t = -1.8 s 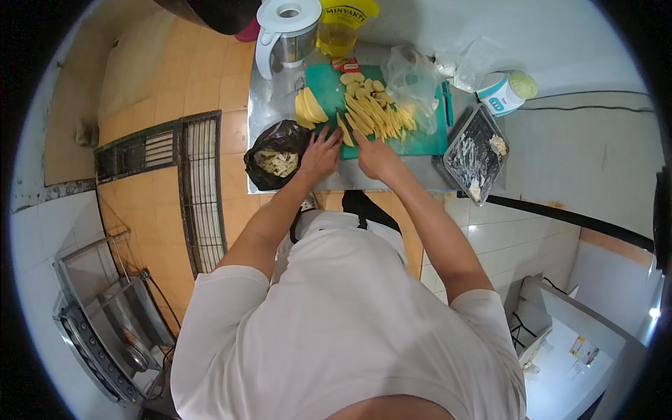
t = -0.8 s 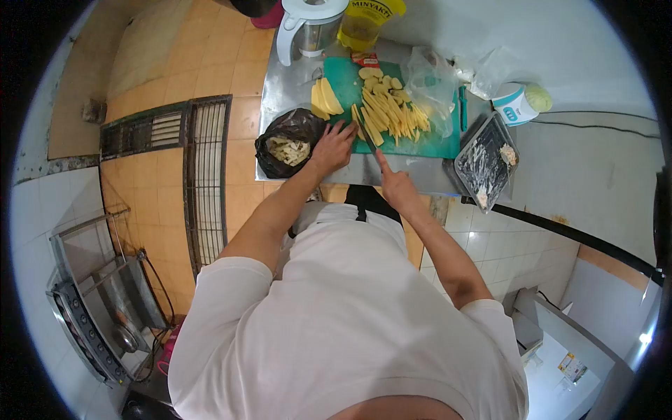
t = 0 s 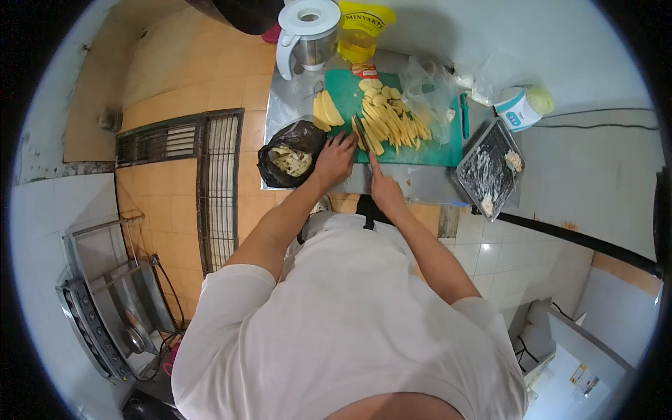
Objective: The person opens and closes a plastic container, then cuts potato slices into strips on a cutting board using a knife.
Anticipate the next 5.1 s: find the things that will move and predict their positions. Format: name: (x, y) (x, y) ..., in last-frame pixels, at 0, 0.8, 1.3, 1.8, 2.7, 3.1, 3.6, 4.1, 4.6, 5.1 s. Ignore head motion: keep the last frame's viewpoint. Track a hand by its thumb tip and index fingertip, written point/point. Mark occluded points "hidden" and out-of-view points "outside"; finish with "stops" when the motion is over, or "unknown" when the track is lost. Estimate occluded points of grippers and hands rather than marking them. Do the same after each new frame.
kitchen knife with black handle: (368, 143) (366, 146) (364, 143) (364, 141) (366, 147) (366, 150) (363, 148) (363, 152) (394, 154) (401, 148)
left hand: (350, 158)/(355, 139) (347, 160)/(354, 142) (348, 159)/(355, 138) (350, 161)/(363, 133) (351, 164)/(363, 135) (350, 165)/(362, 137) (347, 167)/(354, 139) (344, 174)/(350, 149) (355, 161)/(360, 143) (367, 135)/(352, 129)
right hand: (373, 179)/(375, 151) (374, 183)/(375, 155) (375, 184)/(371, 153) (374, 181)/(371, 150) (377, 183)/(372, 153) (376, 186)/(370, 155) (371, 180)/(373, 150) (375, 189)/(376, 161) (403, 183)/(404, 155) (412, 178)/(413, 151)

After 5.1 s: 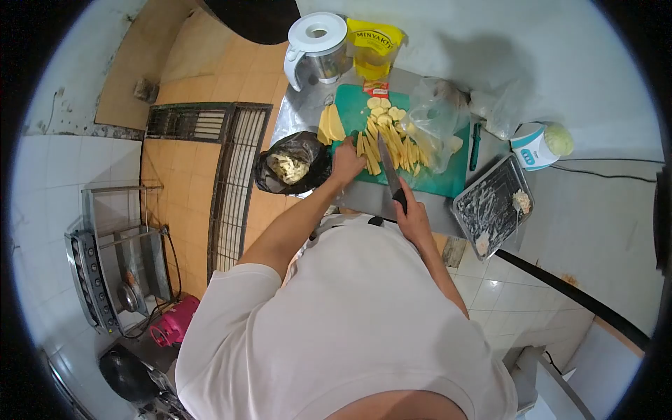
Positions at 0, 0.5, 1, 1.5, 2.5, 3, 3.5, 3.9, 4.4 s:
kitchen knife with black handle: (391, 172) (403, 168) (413, 168) (442, 159) (444, 163) (443, 164) (429, 161) (420, 163) (407, 163)
pile of potato strips: (399, 147) (387, 146) (383, 144) (392, 146) (399, 147) (403, 147) (390, 141) stops
potato slice: hidden hidden hidden hidden hidden (338, 123) (340, 125) (355, 132) (355, 132)
potato slice: hidden hidden hidden hidden hidden (331, 122) (343, 114) (342, 120) (346, 111)
left hand: (366, 154)/(353, 145) (375, 163)/(359, 141) (362, 152)/(353, 134) (359, 157)/(357, 142) (387, 140)/(387, 129) (391, 140)/(385, 125) (341, 128)/(328, 124) (336, 124)/(332, 123) (352, 132)/(346, 127)
right hand: (397, 204)/(403, 177) (407, 201)/(414, 176) (418, 202)/(424, 175) (443, 190)/(453, 165) (439, 194)/(453, 172) (437, 197)/(451, 174) (427, 196)/(438, 172) (422, 196)/(432, 169) (413, 197)/(419, 172)

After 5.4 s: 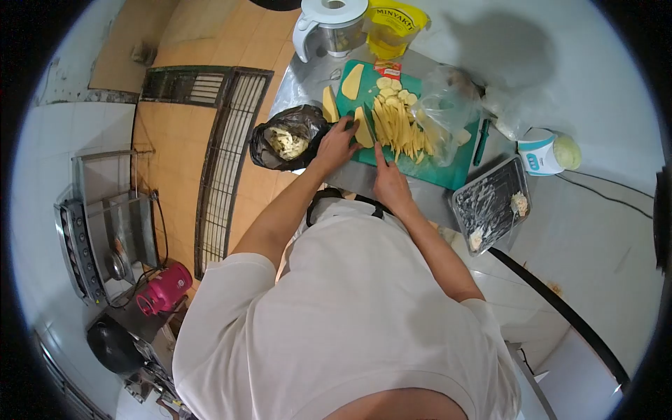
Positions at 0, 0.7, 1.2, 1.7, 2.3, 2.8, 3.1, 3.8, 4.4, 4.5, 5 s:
kitchen knife with black handle: (374, 134) (368, 128) (370, 127) (371, 138) (373, 140) (375, 145) (374, 147) (368, 130) (366, 131) (368, 136) (375, 162)
potato slice: (362, 128) (361, 128) (362, 132) (362, 127) (361, 123) (357, 113) (357, 113) (360, 126) stops
left hand: (361, 146)/(357, 122) (358, 146)/(357, 123) (352, 142)/(367, 117) (351, 146)/(370, 126) (356, 147)/(369, 130) (394, 123)/(398, 115) (394, 129)/(397, 118) (356, 137)/(357, 121) (359, 143)/(356, 125) stops
right hand: (382, 177)/(381, 143) (379, 163)/(376, 134) (380, 163)/(377, 134) (378, 172)/(376, 139) (380, 173)/(376, 143) (380, 172)/(376, 142) (378, 174)/(374, 144) (376, 168)/(376, 135) (378, 169)/(376, 137) (381, 175)/(380, 143) (394, 206)/(389, 171)

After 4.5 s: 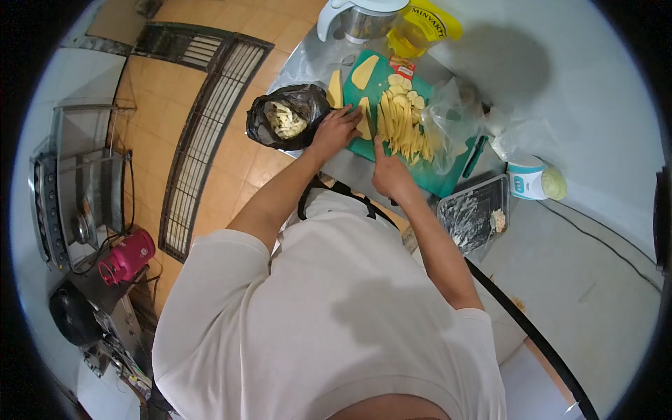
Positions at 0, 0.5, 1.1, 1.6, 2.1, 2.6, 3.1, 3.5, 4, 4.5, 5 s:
kitchen knife with black handle: (373, 130) (375, 157) (374, 139) (372, 119) (379, 124) (375, 148) (375, 134) (371, 127) (371, 119) (370, 119) (371, 126)
right hand: (379, 171)/(383, 139) (386, 204)/(387, 169) (381, 182)/(383, 148) (378, 155)/(380, 121) (381, 161)/(385, 129) (380, 198)/(385, 160) (374, 181)/(381, 146) (371, 171)/(377, 137) (376, 154)/(378, 127) (375, 154)/(378, 125) (372, 167)/(375, 133)

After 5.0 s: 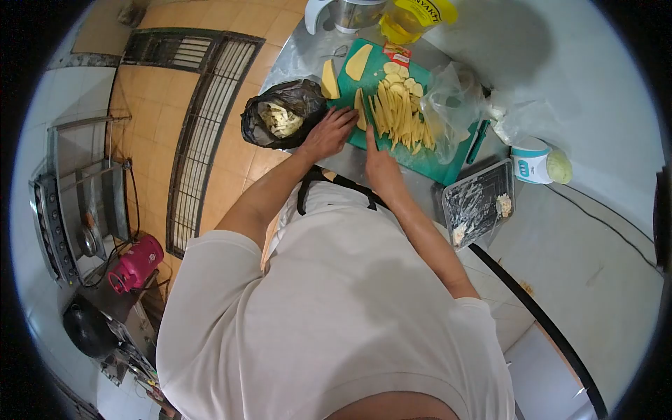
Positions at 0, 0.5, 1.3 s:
right hand: (373, 160)/(374, 125) (375, 166)/(376, 133) (377, 173)/(375, 139)

